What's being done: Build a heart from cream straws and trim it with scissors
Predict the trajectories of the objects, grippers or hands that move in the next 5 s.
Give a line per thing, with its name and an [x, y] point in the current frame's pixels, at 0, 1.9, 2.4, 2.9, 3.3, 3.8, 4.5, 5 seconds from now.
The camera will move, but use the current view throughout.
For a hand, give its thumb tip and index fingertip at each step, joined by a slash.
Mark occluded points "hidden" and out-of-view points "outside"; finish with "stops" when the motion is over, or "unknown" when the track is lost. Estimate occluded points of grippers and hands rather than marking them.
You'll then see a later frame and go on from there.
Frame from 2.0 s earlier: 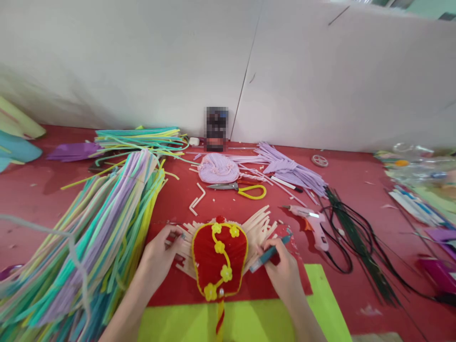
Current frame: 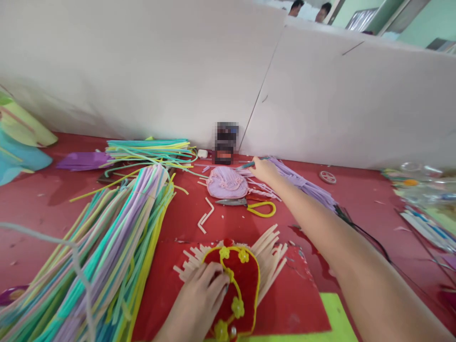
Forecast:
teal-blue brush pen: [249, 165] [244, 176] stops
pink brush pen: hidden [234, 204] [273, 246] [278, 236] [257, 228] [218, 215] stops
left hand: [220, 282]/[229, 282] [215, 293]/[235, 282] unknown
right hand: [252, 168]/[255, 163] [232, 197]/[227, 183] [276, 239]/[255, 243] [269, 235]/[260, 248] [251, 219]/[246, 225] [276, 194]/[273, 194] [266, 199]/[263, 204] [268, 197]/[264, 203]

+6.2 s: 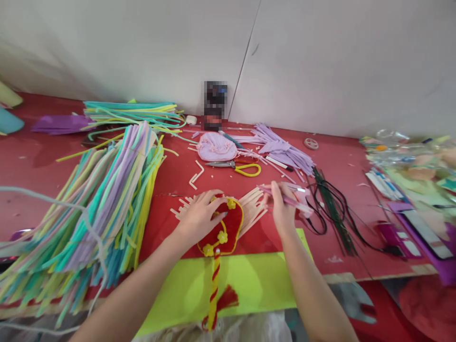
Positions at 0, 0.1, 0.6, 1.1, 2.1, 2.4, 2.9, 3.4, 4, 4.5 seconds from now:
pink brush pen: [285, 199] [298, 216] [300, 214] [301, 224] [298, 221] [304, 231] [294, 239] [301, 225] [296, 230] [299, 219]
right hand: [274, 185]/[268, 193] [282, 197]/[282, 209] [288, 200]/[287, 213] [286, 208]/[285, 221] [283, 214]/[283, 224] [287, 215]/[284, 225] [276, 225]/[282, 234] [283, 213]/[289, 228] [281, 218]/[287, 231] [281, 213]/[288, 226]

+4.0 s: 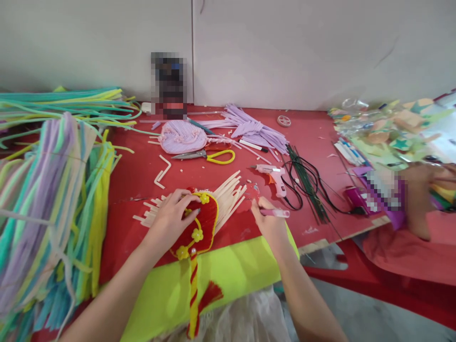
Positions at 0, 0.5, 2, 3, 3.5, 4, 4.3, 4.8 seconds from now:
pink brush pen: [271, 212] [273, 201] [275, 220] [269, 203] [270, 228] [274, 225] [266, 227] [237, 222]
left hand: [195, 209]/[197, 202] [196, 209]/[197, 202] [194, 208]/[198, 202] [193, 207]/[199, 201] [194, 208]/[198, 202] [195, 207]/[198, 202] [194, 207]/[199, 202] [197, 210]/[195, 192]
right hand: [256, 202]/[263, 214] [256, 198]/[263, 209] [256, 209]/[262, 222] [253, 204]/[257, 214] [251, 213]/[259, 224] [254, 214]/[262, 224] [242, 208]/[244, 211] [225, 213]/[223, 207]

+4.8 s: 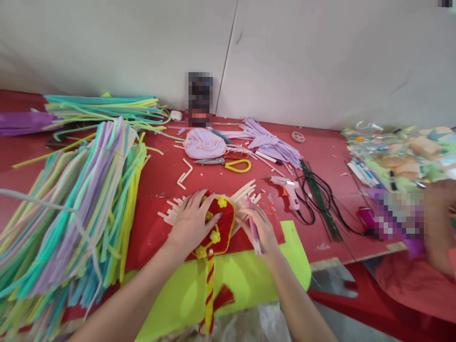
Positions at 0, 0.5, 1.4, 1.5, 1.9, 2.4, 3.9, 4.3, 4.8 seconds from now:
teal-blue brush pen: [219, 136] [219, 136] [218, 131] [218, 136] [196, 208] [191, 196] stops
pink brush pen: [254, 228] [256, 225] [207, 197] [203, 197] [222, 207] [256, 193] [255, 199] [255, 199] [254, 195]
left hand: [215, 213]/[214, 195] [214, 212]/[213, 195] [203, 199]/[207, 190] [200, 196]/[202, 187] [209, 203]/[209, 191] [199, 191]/[202, 193] [198, 190]/[200, 193] [199, 190]/[201, 192] [203, 194]/[204, 191]
right hand: [241, 218]/[240, 213] [244, 214]/[242, 210] [232, 138]/[229, 134] [229, 143]/[228, 139] [221, 198]/[210, 190] [250, 183]/[240, 192] [240, 187]/[242, 198] [241, 187]/[243, 198] [239, 187]/[238, 191]

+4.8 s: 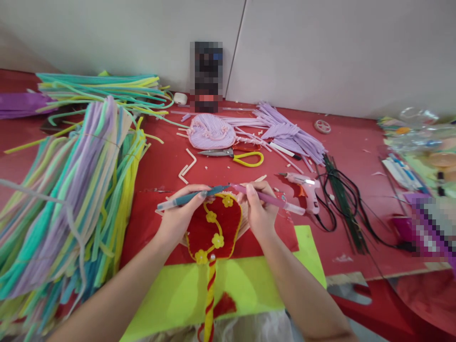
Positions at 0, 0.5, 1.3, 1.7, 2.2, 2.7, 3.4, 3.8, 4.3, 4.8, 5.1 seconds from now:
teal-blue brush pen: [190, 198] [190, 198] [189, 198] [189, 199] [188, 199] [189, 198] [190, 200] [190, 200] [195, 203] stops
pink brush pen: [267, 198] [273, 199] [270, 199] [271, 200] [271, 200] [271, 201] [271, 201] [274, 200] [305, 230] [301, 241] [296, 259]
left hand: [204, 193]/[207, 189] [204, 193]/[208, 188] [205, 194]/[209, 188] [204, 194]/[208, 188] [203, 193]/[208, 187] [203, 193]/[209, 187] [206, 196]/[208, 190] [208, 196]/[210, 190] [211, 200]/[214, 195] [214, 201]/[216, 197] [215, 202]/[217, 197]
right hand: [248, 187]/[247, 191] [252, 186]/[250, 193] [251, 186]/[248, 193] [252, 187]/[250, 193] [252, 188]/[250, 193] [251, 188]/[251, 194] [252, 187]/[251, 194] [251, 186]/[250, 194] [286, 217]/[290, 227] [280, 226]/[283, 236] [275, 238]/[278, 246]

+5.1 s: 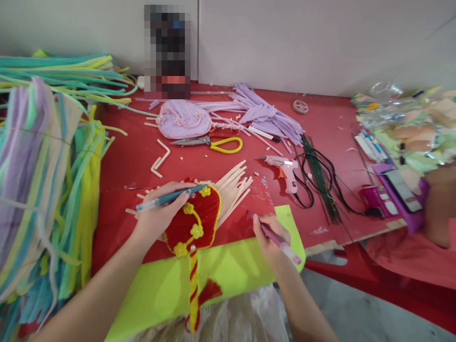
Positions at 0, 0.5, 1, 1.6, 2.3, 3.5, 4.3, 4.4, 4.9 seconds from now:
pink brush pen: [274, 237] [279, 217] [270, 247] [279, 221] [278, 219] [273, 245] [280, 240] [280, 233] [279, 236]
right hand: [255, 220]/[258, 228] [259, 209]/[264, 222] [253, 226]/[257, 239] [260, 211]/[265, 226] [258, 209]/[262, 223] [256, 221]/[260, 233] stops

